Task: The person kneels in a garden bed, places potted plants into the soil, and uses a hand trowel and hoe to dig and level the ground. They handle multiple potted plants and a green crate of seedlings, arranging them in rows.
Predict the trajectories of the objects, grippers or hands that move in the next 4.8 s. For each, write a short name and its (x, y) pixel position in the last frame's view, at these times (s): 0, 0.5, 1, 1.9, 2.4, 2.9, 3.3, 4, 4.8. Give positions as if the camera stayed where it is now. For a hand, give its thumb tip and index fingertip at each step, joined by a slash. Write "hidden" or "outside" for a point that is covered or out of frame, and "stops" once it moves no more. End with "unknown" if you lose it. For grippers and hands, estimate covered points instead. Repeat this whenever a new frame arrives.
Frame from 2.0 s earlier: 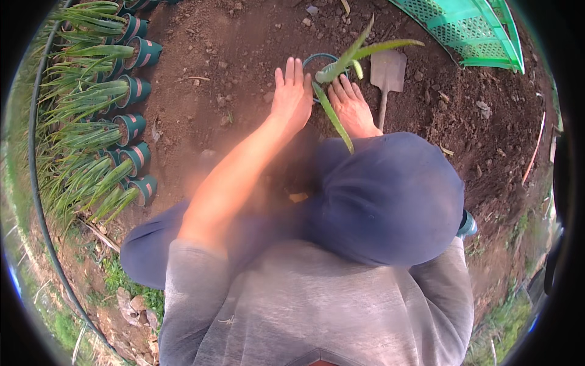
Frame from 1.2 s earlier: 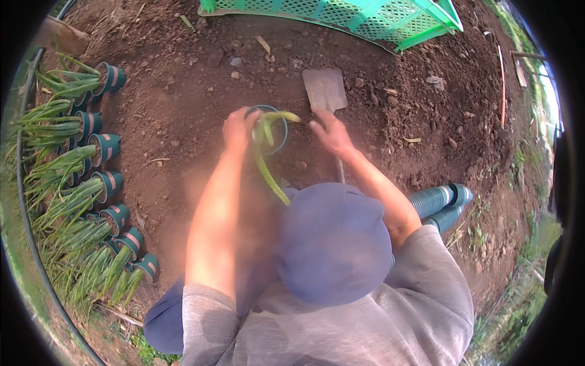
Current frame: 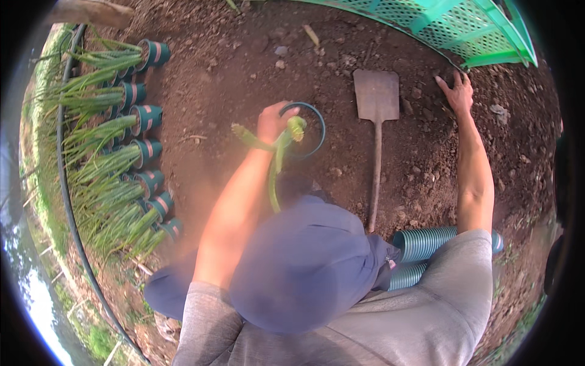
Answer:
green pot with aloe plant: (301, 130) (304, 129) (301, 129) (300, 128) (301, 128) (298, 130) (303, 123) (304, 120) (152, 91)
left hand: (297, 112)/(294, 108) (300, 105)/(302, 95) (283, 104)/(294, 100) (291, 139)/(283, 116) (300, 139)/(279, 117) (300, 145)/(279, 110) (302, 138)/(289, 106) (305, 139)/(283, 121) (153, 104)/(149, 99)
right hand: (438, 79)/(455, 69) (406, 102)/(400, 89) (323, 135)/(320, 121) (327, 157)/(316, 135) (316, 113)/(299, 107) (320, 160)/(308, 141) (317, 155)/(310, 133) (329, 128)/(331, 109) (299, 163)/(302, 153)

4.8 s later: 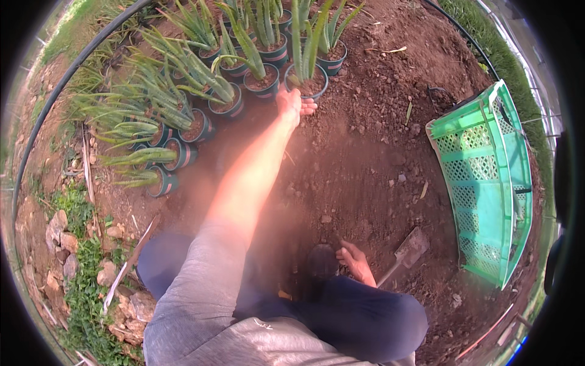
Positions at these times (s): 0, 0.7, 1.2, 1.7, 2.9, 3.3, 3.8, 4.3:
green pot with aloe plant: (306, 82) (300, 68) stops
left hand: (296, 91)/(293, 81) (301, 76)/(289, 73) (292, 74)/(290, 75) (295, 82)/(282, 84) (303, 76)/(289, 82) (325, 56)/(329, 67) (328, 59)/(331, 61) (326, 56)/(330, 61)
right hand: (344, 250)/(343, 242) (353, 267)/(350, 265) (353, 268)/(350, 267) (349, 267)/(346, 266) (347, 267)/(344, 265) (340, 268)/(336, 267) (345, 270)/(343, 269) (349, 276)/(349, 273)

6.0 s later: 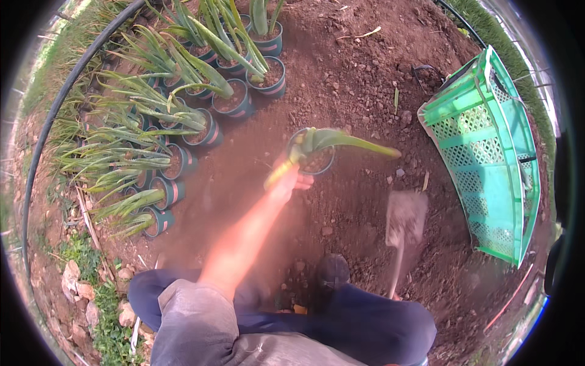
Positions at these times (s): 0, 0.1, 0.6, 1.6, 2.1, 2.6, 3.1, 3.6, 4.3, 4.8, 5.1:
green pot with aloe plant: (312, 152) (296, 167) (299, 171) (298, 172) (299, 173) (301, 164) (301, 46) (296, 43) (301, 50) stops
short shovel with wooden handle: (402, 240) (385, 186) (337, 87) (322, 74) (318, 73) (380, 93) (368, 94) (365, 98) (368, 95) (376, 135) (390, 205)
left hand: (298, 159)/(295, 151) (284, 179)/(285, 176) (283, 184)/(293, 188) (291, 187)/(287, 171) (290, 184)/(287, 171) (290, 170)/(289, 164) (293, 60)/(295, 58) (291, 52)/(292, 51) (309, 106)/(309, 109) (261, 169)/(261, 178) (214, 224)/(216, 220)
right hand: (385, 294)/(393, 283) (397, 254)/(403, 235) (377, 115)/(372, 105) (360, 99)/(357, 89) (355, 102)/(352, 91) (389, 147)/(392, 133) (379, 154)/(384, 141) (377, 156)/(381, 145) (379, 154)/(383, 142) (394, 193)/(397, 178) (391, 256)/(391, 247)

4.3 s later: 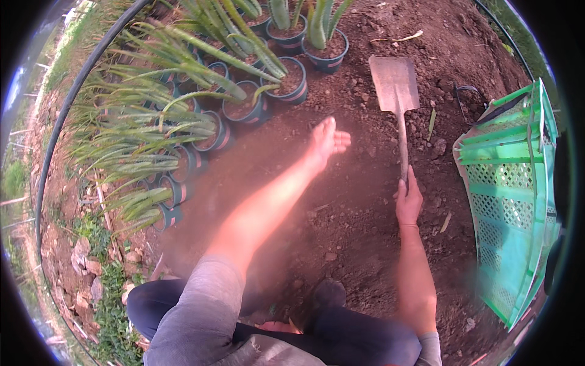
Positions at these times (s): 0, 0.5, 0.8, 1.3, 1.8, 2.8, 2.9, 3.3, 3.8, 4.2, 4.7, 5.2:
short shovel with wooden handle: (400, 113) (399, 167) (402, 243) (394, 264) stops
left hand: (331, 118)/(332, 119) (271, 183)/(270, 191) (213, 238)/(217, 232) (217, 252)/(213, 245) (178, 272)/(171, 230) outside outside (212, 354)/(203, 326) (236, 288)/(250, 265) (269, 282)/(278, 255) outside (106, 342)/(116, 338)
right hand: (402, 182)/(410, 168) (409, 230)/(417, 213) (393, 287)/(395, 277) (412, 268)/(411, 266) unknown

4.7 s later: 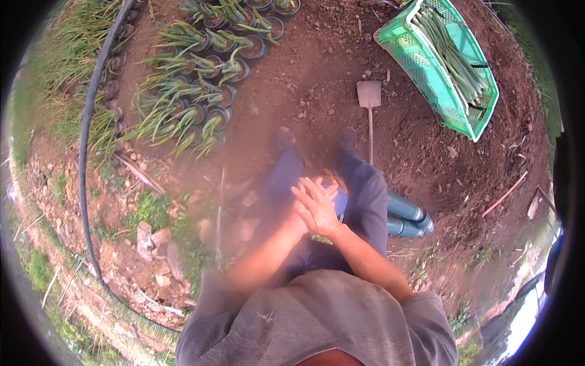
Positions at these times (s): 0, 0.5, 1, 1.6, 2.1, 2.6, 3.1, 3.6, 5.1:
left hand: (300, 191)/(322, 186) (221, 241)/(226, 235) (184, 212)/(184, 215) (190, 146)/(193, 130) (248, 143)/(251, 127) (343, 140)/(321, 134) (399, 87)/(389, 71) (385, 95)/(364, 91) (431, 190)/(419, 178)
right hand: (299, 210)/(297, 190) (413, 225)/(409, 220) (341, 253)/(340, 248) (246, 251)/(245, 245) (275, 255)/(274, 248) (269, 259)/(264, 253) (272, 245)/(271, 235) (243, 242)/(242, 234) (321, 300)/(318, 298)

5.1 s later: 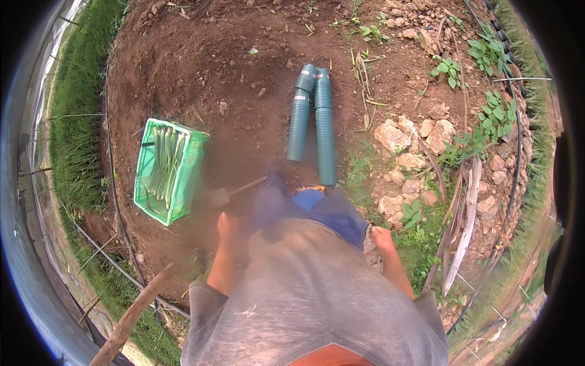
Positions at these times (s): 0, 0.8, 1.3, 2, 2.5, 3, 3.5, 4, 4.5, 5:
left hand: (221, 214)/(225, 214) (198, 195)/(200, 193) (222, 219)/(240, 213) (266, 163)/(258, 169) (261, 164)/(258, 168) (283, 160)/(276, 168) (293, 162)/(290, 166) (293, 214)/(296, 218) (278, 164)/(279, 166) (285, 178)/(281, 184)
right hand: (373, 228)/(370, 232) (356, 225)/(353, 223) (370, 186)/(367, 189) (402, 179)/(398, 180) (389, 170)/(385, 172) (399, 153)/(394, 155) (390, 182)/(387, 185) (397, 141)/(394, 144) (387, 140)/(384, 143) (397, 155)/(394, 157)

